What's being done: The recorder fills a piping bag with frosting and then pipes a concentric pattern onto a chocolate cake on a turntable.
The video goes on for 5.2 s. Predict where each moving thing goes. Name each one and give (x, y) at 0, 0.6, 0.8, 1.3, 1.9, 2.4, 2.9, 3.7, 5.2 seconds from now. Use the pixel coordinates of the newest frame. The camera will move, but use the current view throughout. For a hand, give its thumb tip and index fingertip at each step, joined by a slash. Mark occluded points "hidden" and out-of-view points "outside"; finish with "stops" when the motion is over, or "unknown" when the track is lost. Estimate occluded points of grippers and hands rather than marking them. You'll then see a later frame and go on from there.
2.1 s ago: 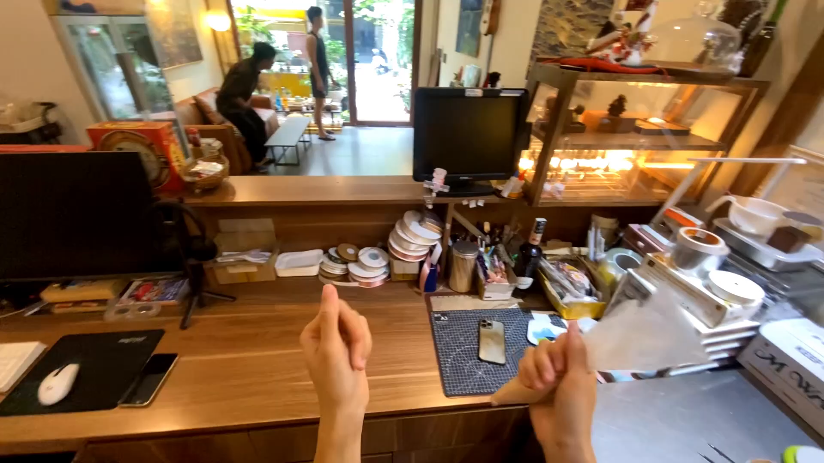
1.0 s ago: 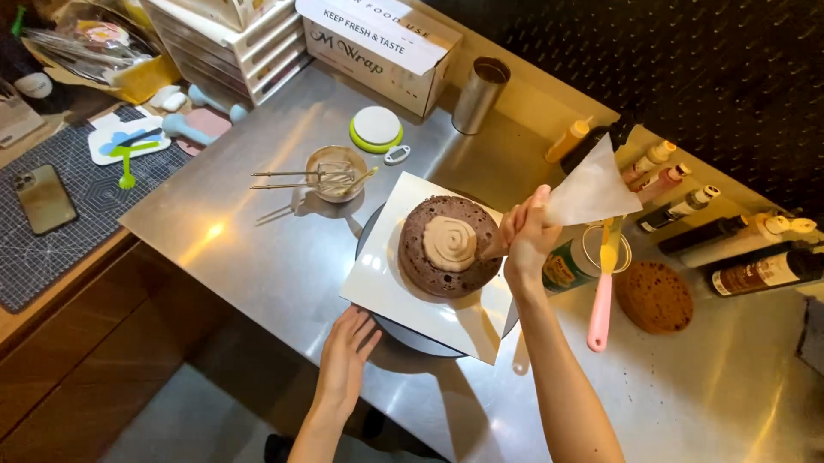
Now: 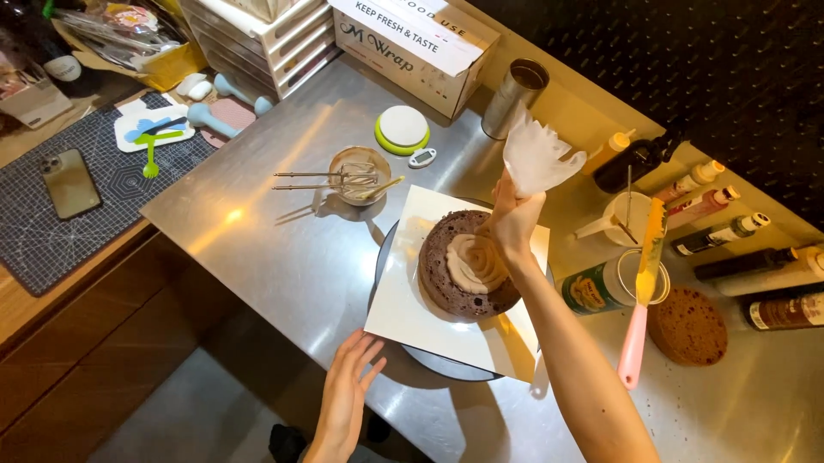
clear piping bag with chocolate frosting: (528, 180) (496, 181) (568, 159) (137, 390) outside outside outside outside outside
pink-handled icing spatula: (642, 296) (642, 296) (642, 296) (642, 296) (642, 296) (642, 296) (642, 296) (642, 296) outside
left hand: (353, 347)/(364, 331) (308, 379)/(320, 355) (261, 380)/(275, 353) outside/(171, 395) outside unknown
right hand: (510, 168)/(504, 191) (467, 183)/(459, 197) (540, 149)/(531, 174) (188, 403)/(120, 381) outside outside outside outside outside

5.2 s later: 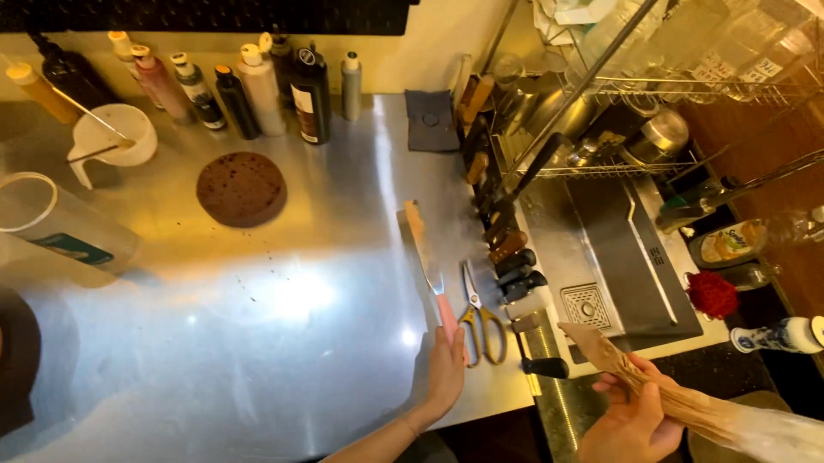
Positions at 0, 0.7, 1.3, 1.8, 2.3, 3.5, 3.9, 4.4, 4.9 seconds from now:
clear piping bag with chocolate frosting: (689, 406) (656, 365) (373, 190) (220, 228) (69, 266) outside (103, 383) (181, 355) (133, 369)
pink-handled icing spatula: (434, 280) (471, 325) hidden hidden hidden (452, 295) stops
tall clear plastic cup with green label: (58, 231) (58, 231) (66, 227) (131, 314) (74, 375) (151, 370) stops
left hand: (462, 332)/(455, 344) (521, 379)/(518, 388) (110, 238)/(52, 218) (128, 332)/(116, 326) (54, 374)/outside (43, 415)/outside (40, 430)/(53, 417) (113, 375)/(132, 364) (243, 441)/(239, 429)
right hand: (657, 382)/(642, 363) (659, 357)/(648, 341) (349, 208)/(339, 203) unknown

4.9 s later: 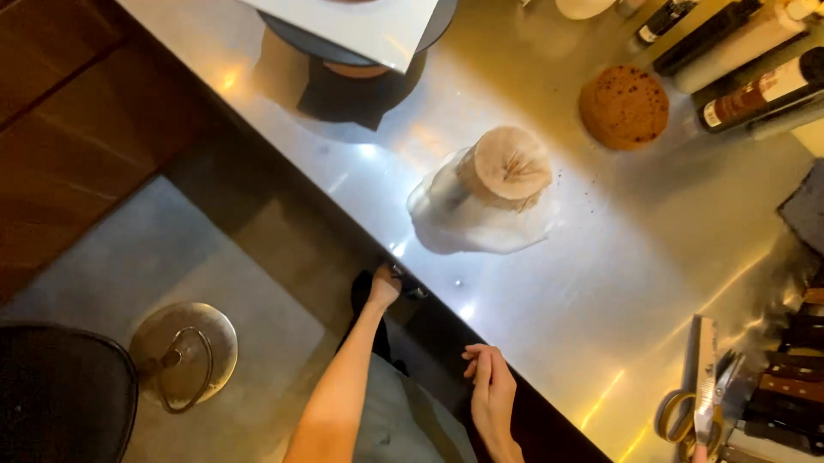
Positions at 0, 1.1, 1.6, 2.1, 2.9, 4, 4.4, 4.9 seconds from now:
steel fridge door: (309, 225) (230, 236) (228, 240) (225, 243) (303, 188) (323, 204) stops
metal mixing bowl of frosting: hidden hidden hidden (367, 223) (548, 356) (629, 343) (636, 345) (625, 341)
green silicone spatula: hidden hidden hidden (358, 249) (547, 418) (689, 319) (640, 312) (606, 366)
left hand: (396, 277)/(398, 267) (174, 356)/(184, 331) unknown
right hand: (485, 351)/(471, 350) (422, 245)/(416, 242) (408, 201)/(398, 196) (376, 248)/(374, 256) (593, 436)/(588, 445) (722, 343)/(731, 342) (671, 321)/(661, 313) (630, 377)/(623, 370)

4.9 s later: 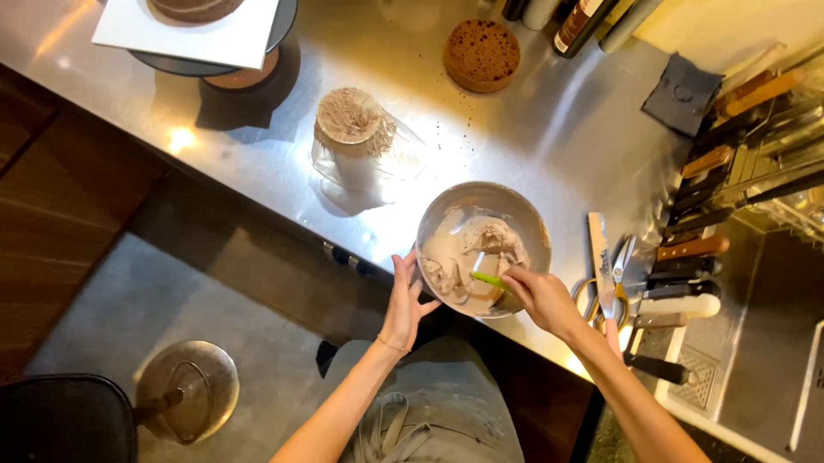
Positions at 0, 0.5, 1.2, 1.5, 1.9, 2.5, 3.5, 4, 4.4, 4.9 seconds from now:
steel fridge door: (257, 216) (257, 216) (257, 216) (257, 216) (257, 216) (257, 216) (209, 235) (121, 231) (138, 230) (219, 207)
metal mixing bowl of frosting: (483, 250) (484, 248) (481, 257) (481, 257) (481, 257) (481, 257) (344, 222) (306, 212) hidden hidden
green silicone spatula: (488, 279) (470, 307) (389, 122) (375, 131) (439, 124) (497, 313) (359, 258) (318, 241) hidden hidden
left hand: (392, 260)/(420, 247) (378, 261)/(418, 265) (294, 197)/(308, 192) (305, 153)/(321, 161) (309, 159)/(311, 162) (286, 258)/(287, 253) (215, 315)/(230, 317) (105, 315)/(74, 313) (143, 310)/(111, 312) (284, 255)/(247, 256)
right hand: (506, 281)/(505, 279) (493, 328)/(487, 327) (409, 145)/(411, 146) (393, 152)/(397, 145) (468, 149)/(458, 132) (530, 329)/(527, 337) unknown

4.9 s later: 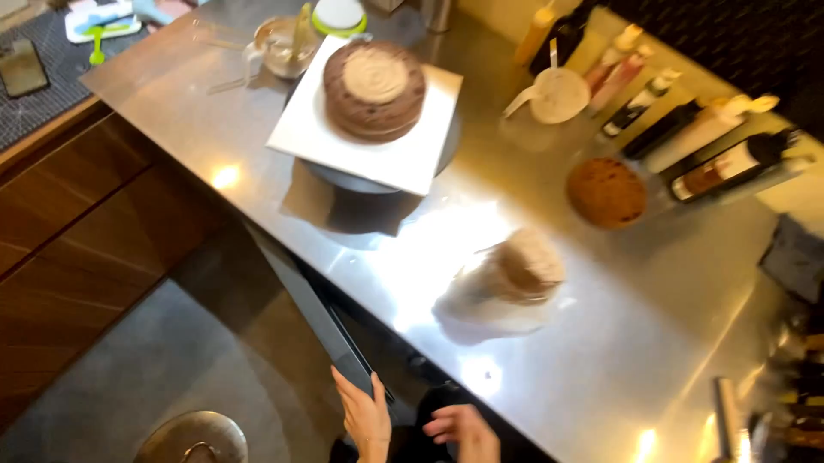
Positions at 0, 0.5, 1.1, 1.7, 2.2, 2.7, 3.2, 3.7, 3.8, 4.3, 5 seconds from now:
clear piping bag with chocolate frosting: (518, 277) (516, 271) (591, 200) outside (430, 342) outside hidden outside outside outside outside
steel fridge door: (313, 309) (357, 317) hidden hidden hidden hidden hidden hidden hidden hidden hidden
left hand: (374, 374)/(332, 367) (417, 276)/(448, 285) (496, 156)/(542, 155) outside (23, 285)/(247, 148) outside unknown
right hand: (469, 409)/(442, 413) (548, 289)/(526, 295) (617, 195)/(592, 182) outside (495, 152)/(391, 171) (148, 124)/(75, 148) unknown

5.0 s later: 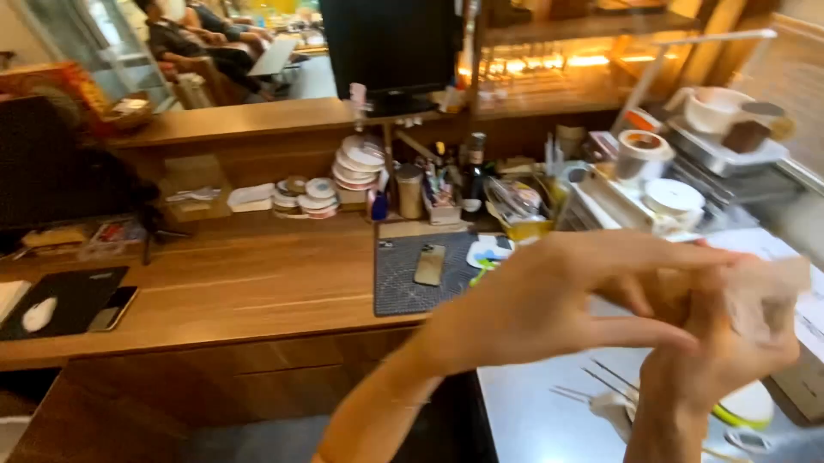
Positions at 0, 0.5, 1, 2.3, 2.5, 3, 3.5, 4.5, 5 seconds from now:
clear piping bag with chocolate frosting: (715, 296) (444, 258) (371, 238) (367, 249) (359, 241) (362, 236) (380, 260) outside outside
left hand: (696, 357)/(725, 259) (252, 161)/(246, 155) (215, 180)/(218, 175) (303, 194)/(310, 192) (306, 196)/(310, 195) (281, 184)/(289, 177) (243, 168)/(246, 138) (253, 395)/(272, 362) outside/(220, 454)
right hand: (689, 261)/(709, 261) (471, 227)/(461, 230) (391, 203)/(391, 203) (373, 217)/(380, 211) (366, 208)/(373, 201) (367, 205)/(373, 198) (388, 227)/(398, 222) (529, 439)/(536, 417) outside

